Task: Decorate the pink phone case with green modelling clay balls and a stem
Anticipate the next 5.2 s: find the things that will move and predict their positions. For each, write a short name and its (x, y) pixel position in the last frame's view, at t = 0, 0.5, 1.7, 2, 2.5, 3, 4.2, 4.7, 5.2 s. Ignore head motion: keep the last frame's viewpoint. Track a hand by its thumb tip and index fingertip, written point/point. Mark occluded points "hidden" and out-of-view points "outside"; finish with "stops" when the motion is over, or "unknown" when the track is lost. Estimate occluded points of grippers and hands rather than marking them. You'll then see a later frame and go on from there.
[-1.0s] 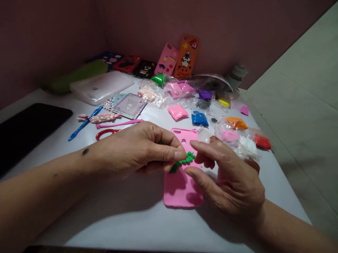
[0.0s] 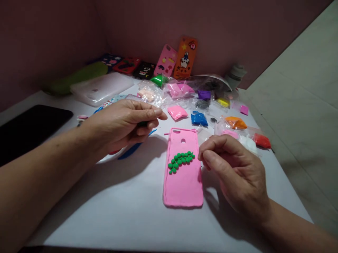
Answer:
green clay lump: hidden hidden hidden hidden hidden hidden hidden (165, 140) (177, 136)
left hand: (164, 116)/(157, 126) (167, 123)/(163, 129) (168, 123)/(167, 127) (169, 125)/(164, 129) (168, 124)/(160, 132) (169, 125)/(158, 132) (169, 125)/(156, 134) (175, 156)/(190, 148) (181, 151)/(177, 147)
right hand: (203, 153)/(204, 163) (194, 159)/(192, 163) (195, 164)/(184, 162) (185, 172)/(176, 179) (177, 176)/(165, 185) (176, 169)/(164, 169) (179, 173)/(167, 175) (198, 159)/(185, 153) (226, 160)/(210, 158)

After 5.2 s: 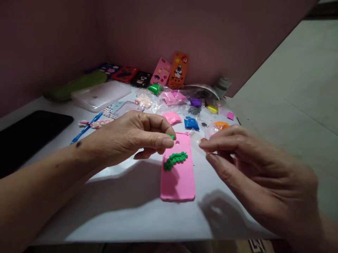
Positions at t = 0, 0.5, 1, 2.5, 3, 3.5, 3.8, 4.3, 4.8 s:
green clay lump: (172, 137) (173, 140) (173, 143) (157, 129) (158, 130) (160, 135) (164, 143) stops
small green clay ball: hidden hidden hidden (186, 137) (189, 141) (184, 142) (184, 143) (182, 145) (181, 147)
left hand: (175, 149)/(172, 146) (186, 151)/(183, 139) (181, 153)/(177, 153) (169, 129)/(165, 131) (166, 130)/(169, 128) (179, 141)/(177, 143) (181, 151)/(181, 157) (180, 151)/(179, 157) (179, 148)/(177, 147)
right hand: (209, 154)/(196, 152) (176, 146)/(171, 153) (180, 147)/(180, 154) (183, 134)/(180, 136) (185, 133)/(182, 136) (181, 136)/(178, 130) (176, 143)/(175, 134) (176, 145)/(179, 146) (179, 139)/(185, 150)

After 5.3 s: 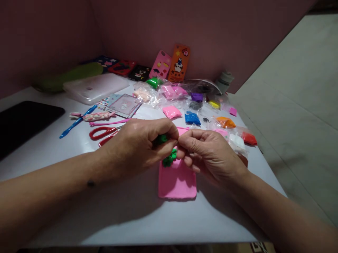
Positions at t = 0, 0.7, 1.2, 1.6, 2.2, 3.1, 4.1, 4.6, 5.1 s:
green clay lump: (161, 139) (158, 128) (160, 136) (152, 118) hidden hidden hidden hidden hidden
small green clay ball: (182, 137) (182, 134) (181, 140) (183, 137) (185, 133) (192, 128) hidden hidden (191, 136)
left hand: (171, 140)/(173, 146) (179, 136)/(176, 131) (177, 140)/(176, 146) (176, 131)/(166, 142) (169, 124)/(159, 132) (168, 124)/(159, 132) (169, 125)/(159, 133) (165, 128)/(158, 134) (167, 129)/(152, 135)
right hand: (172, 141)/(183, 149) (179, 129)/(186, 139) (177, 134)/(180, 146) (179, 130)/(184, 141) (182, 130)/(183, 136) (190, 123)/(187, 125) (192, 123)/(201, 135) (193, 129)/(202, 137) (185, 139)/(188, 128)

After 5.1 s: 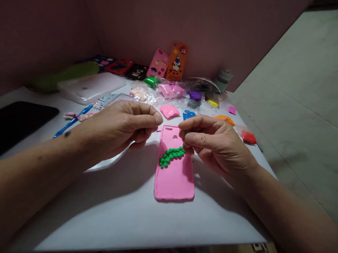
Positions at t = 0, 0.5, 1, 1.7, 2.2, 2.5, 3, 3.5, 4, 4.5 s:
green clay lump: hidden hidden hidden hidden hidden hidden hidden (140, 123) (139, 117) (132, 110)
small green clay ball: (186, 134) (174, 151) (168, 159) (161, 169) stops
left hand: (163, 127)/(146, 133) (164, 128)/(150, 133) (163, 126)/(151, 130) (162, 128)/(148, 134) (162, 128)/(151, 133) (162, 128)/(148, 133) (162, 129)/(150, 134) (158, 118)/(151, 120) (154, 113)/(146, 118) (146, 107)/(144, 103)
right hand: (180, 137)/(183, 126) (168, 152)/(170, 147) (165, 167)/(161, 176) (169, 169)/(159, 175) (171, 170)/(164, 181) (173, 167)/(165, 175) (170, 169)/(163, 180) (185, 140)/(178, 148) (194, 128)/(186, 136) (204, 120)/(195, 125)

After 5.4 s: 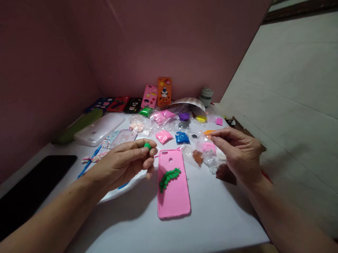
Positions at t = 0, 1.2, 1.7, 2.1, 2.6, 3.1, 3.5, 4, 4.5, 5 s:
green clay lump: (147, 147) (148, 147) (154, 154) (156, 159) (150, 151) (150, 151) (153, 156) (148, 167) stops
empty clear plastic bag: (189, 154) (196, 151) (193, 151) (192, 153) (201, 155) (193, 155) (195, 162) (195, 163) (193, 168) (192, 170)
left hand: (154, 151)/(156, 148) (155, 148)/(155, 150) (157, 153)/(162, 155) (160, 158)/(170, 158) (156, 152)/(160, 148) (155, 154)/(161, 143) (156, 162)/(160, 156) (166, 169)/(154, 175) (169, 172)/(157, 177) (169, 170)/(157, 176)
right hand: (212, 136)/(210, 137) (199, 146)/(209, 149) (196, 150)/(203, 149) (197, 149)/(192, 149) (194, 168)/(207, 159) (193, 157)/(194, 156) (190, 155)/(203, 168) (188, 154)/(203, 167) (184, 160)/(201, 170) (183, 162)/(199, 172)

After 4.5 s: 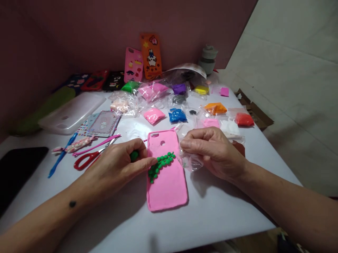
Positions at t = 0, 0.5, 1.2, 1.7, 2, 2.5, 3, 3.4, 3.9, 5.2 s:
green clay lump: (134, 155) (134, 155) (134, 157) (137, 158) (137, 153) (140, 149) (142, 146) (144, 143) hidden (165, 154)
empty clear plastic bag: (190, 153) (189, 154) (189, 157) (189, 158) (190, 155) (193, 154) (192, 154) (192, 154) (193, 152) (181, 143)
left hand: (160, 159)/(146, 165) (158, 157)/(146, 164) (159, 160)/(148, 167) (161, 166)/(145, 167) (162, 153)/(147, 162) (163, 156)/(146, 156) (166, 156)/(148, 154) (164, 150)/(147, 150) (168, 148)/(153, 147) (175, 146)/(161, 153)
right hand: (174, 144)/(200, 156) (173, 148)/(197, 158) (174, 152)/(200, 158) (174, 151)/(198, 157) (175, 149)/(197, 158) (177, 145)/(199, 158) (177, 145)/(196, 157) (177, 146)/(199, 157) (178, 144)/(201, 152) (178, 156)/(178, 150)

